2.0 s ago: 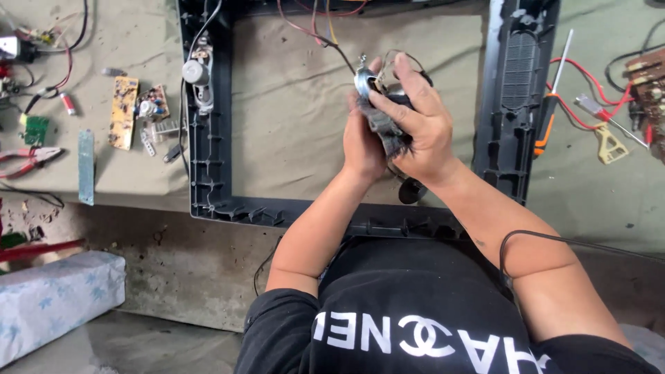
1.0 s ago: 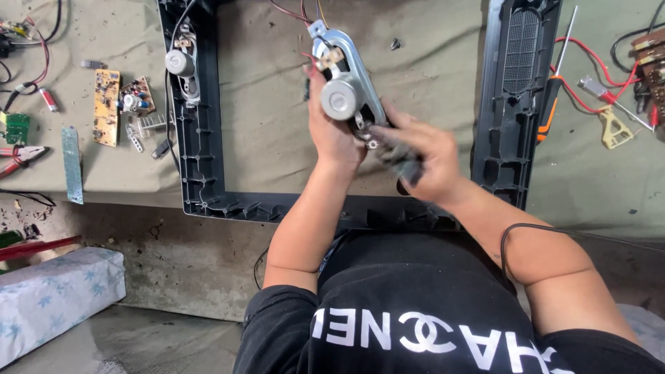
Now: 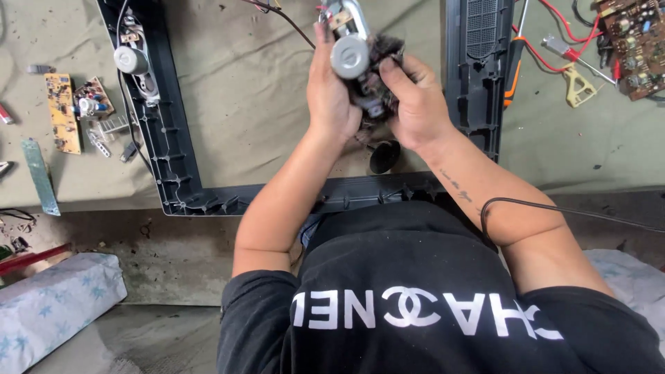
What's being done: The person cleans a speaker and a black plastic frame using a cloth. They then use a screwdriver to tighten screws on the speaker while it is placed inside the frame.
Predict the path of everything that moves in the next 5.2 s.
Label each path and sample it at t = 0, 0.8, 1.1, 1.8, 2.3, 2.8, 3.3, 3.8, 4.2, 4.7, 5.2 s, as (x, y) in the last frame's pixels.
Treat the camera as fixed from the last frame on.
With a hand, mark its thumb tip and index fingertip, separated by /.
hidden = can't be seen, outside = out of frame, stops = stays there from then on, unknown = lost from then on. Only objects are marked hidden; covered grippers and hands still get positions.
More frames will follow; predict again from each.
oval metal speaker: (351, 54) (361, 66) (374, 73) (370, 75) (375, 65) (407, 46) (377, 96) (381, 60) (395, 72) (397, 64) (377, 55)
dark patterned cloth: (380, 78) (380, 44) (391, 45) (393, 71) (396, 76) outside (372, 30) (401, 24) (392, 13) (430, 65) (439, 55)
left hand: (325, 30)/(343, 27) (354, 50)/(359, 58) (372, 64)/(370, 66) (366, 61)/(358, 63) (367, 57)/(361, 56) (373, 75)/(342, 9) (382, 118)/(384, 96) (366, 64)/(381, 61) (389, 83)/(384, 40) (402, 98)/(386, 43) (380, 65)/(374, 25)
right hand: (386, 58)/(372, 56) (377, 46)/(367, 35) (392, 42)/(380, 49) (397, 55)/(381, 67) (402, 51)/(389, 66) (442, 7)/(460, 36) (374, 49)/(411, 56) (399, 31)/outside (400, 15)/(384, 6) (396, 65)/(404, 43) (436, 60)/(435, 65)

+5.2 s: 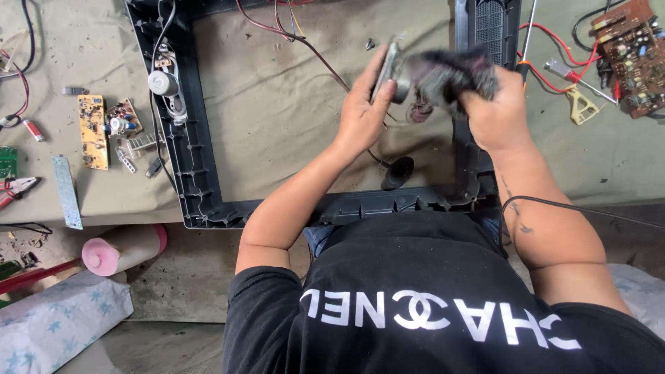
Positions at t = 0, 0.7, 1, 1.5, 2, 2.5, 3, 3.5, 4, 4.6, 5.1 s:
oval metal speaker: (391, 77) (398, 100) (393, 85) (405, 114) (397, 115) (391, 113) (381, 92) (361, 73) (354, 60) (350, 81) (366, 90)
dark patterned cloth: (449, 77) (423, 72) (463, 44) (407, 66) (413, 73) (406, 71) (432, 67) (398, 51) (382, 91) (386, 120) (397, 119)
left hand: (394, 86)/(388, 51) (403, 105)/(396, 72) (370, 68)/(406, 95) (389, 97)/(406, 92) (380, 106)/(391, 99) (384, 103)/(390, 95) (389, 104)/(383, 85) (352, 68)/(361, 67) (334, 58)/(349, 70) (346, 87)/(346, 59) (375, 105)/(356, 67)
right hand: (445, 82)/(445, 86) (414, 87)/(419, 100) (452, 62)/(461, 50) (436, 62)/(422, 71) (415, 74)/(411, 54) (412, 82)/(407, 49) (462, 59)/(456, 49) (433, 67)/(416, 18) (377, 105)/(370, 88) (374, 126)/(372, 95) (395, 122)/(390, 109)

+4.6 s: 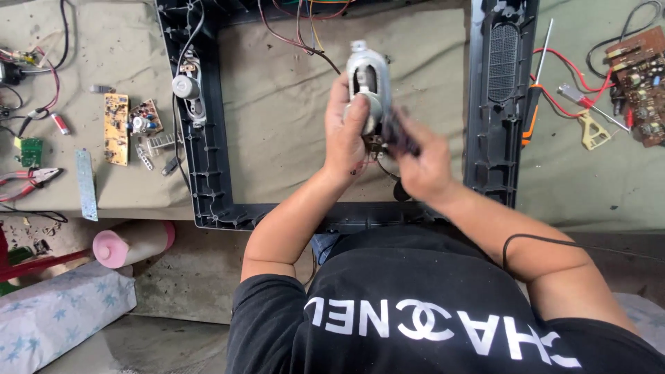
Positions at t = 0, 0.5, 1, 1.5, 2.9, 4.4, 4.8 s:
oval metal speaker: (367, 93) (382, 104) (402, 120) (351, 106) (380, 151) (399, 139) (394, 145)
dark patterned cloth: (399, 133) (410, 132) (430, 123) (405, 160) (414, 153) (415, 173) (415, 152)
left hand: (363, 100)/(364, 73) (389, 118)/(373, 81) (420, 136)/(404, 88) (331, 88)/(349, 76) (367, 141)/(385, 117) (391, 154)/(378, 116) (409, 168)/(373, 116)
right hand: (387, 138)/(387, 108) (407, 136)/(403, 122) (423, 127)/(420, 141) (408, 159)/(391, 140) (400, 155)/(413, 135) (411, 143)/(424, 127) (414, 131)/(409, 140)

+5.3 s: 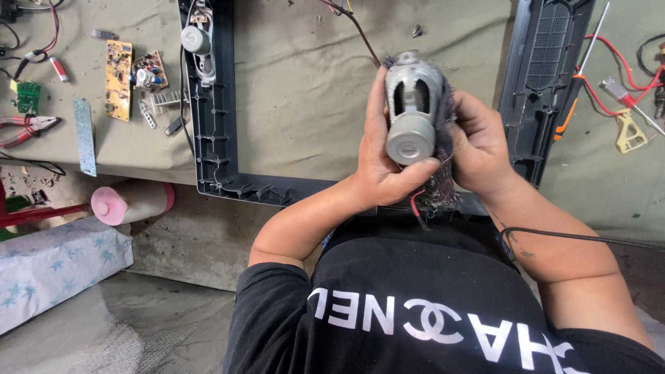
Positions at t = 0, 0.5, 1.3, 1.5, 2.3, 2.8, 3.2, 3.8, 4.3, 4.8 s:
oval metal speaker: (412, 112) (400, 111) (407, 125) (399, 119) (413, 147) (403, 131) (401, 109) (351, 82) (338, 90) (395, 109)
dark patterned cloth: (444, 140) (434, 133) (439, 149) (432, 152) (469, 152) (540, 100) (439, 100) (372, 152) (431, 130) (422, 119)
left hand: (437, 162)/(382, 74) (433, 158)/(370, 64) (438, 180)/(426, 87) (422, 178)/(409, 79) (426, 183)/(421, 108) (419, 158)/(396, 103) (415, 151)/(379, 89) (326, 81)/(353, 58) (296, 88)/(336, 65) (399, 127)/(393, 109)
right hand: (450, 121)/(437, 112) (436, 139)/(425, 113) (435, 136)/(427, 114) (427, 153)/(422, 124) (474, 121)/(477, 146) (574, 72)/(542, 38) (446, 108)/(435, 97) (378, 170)/(381, 166) (451, 126)/(447, 123) (418, 122)/(420, 97)

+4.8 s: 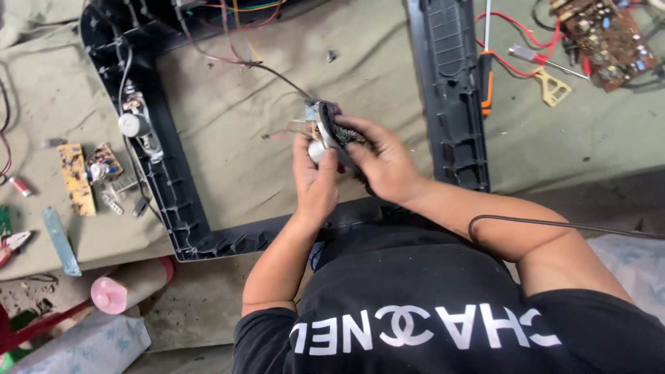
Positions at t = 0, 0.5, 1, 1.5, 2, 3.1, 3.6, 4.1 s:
oval metal speaker: (324, 137) (192, 143) (329, 148) (394, 113) (437, 111) (263, 118) (292, 124) (292, 124)
dark patterned cloth: (348, 140) (353, 139) (352, 128) (352, 128) (352, 128) (370, 141) (401, 69) (432, 1)
left hand: (332, 153)/(322, 138) (171, 158)/(173, 136) (326, 163)/(327, 140) (391, 115)/(404, 108) (448, 116)/(461, 114) (254, 119)/(260, 117) (273, 140)/(272, 130) (406, 111)/(389, 62)
right hand: (345, 144)/(338, 122) (363, 159)/(354, 133) (354, 145)/(342, 126) (411, 152)/(419, 113) (453, 126)/(444, 92) (401, 127)/(387, 122) unknown

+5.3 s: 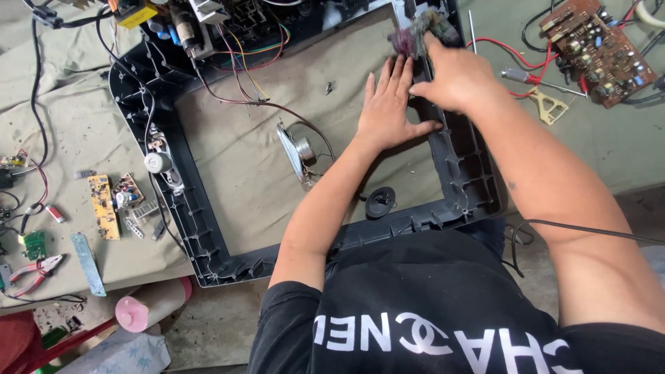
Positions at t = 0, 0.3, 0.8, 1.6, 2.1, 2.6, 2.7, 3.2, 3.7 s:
dark patterned cloth: (422, 34) (411, 39) (409, 48) (418, 49) (418, 44) (420, 91) (428, 101) (464, 82) (459, 109)
left hand: (441, 124)/(409, 59) (441, 124)/(408, 62) (433, 115)/(412, 68) (434, 116)/(407, 77) (435, 115)/(407, 76) (428, 118)/(412, 68) (425, 120)/(410, 67) (422, 124)/(428, 95) (417, 128)/(412, 105)
right hand: (416, 83)/(429, 30) (430, 71)/(427, 48) (424, 67)/(430, 51) (406, 86)/(426, 32) (406, 79)/(425, 31) (431, 113)/(436, 88) (452, 111)/(453, 106) (444, 101)/(448, 75) (442, 132)/(450, 98)

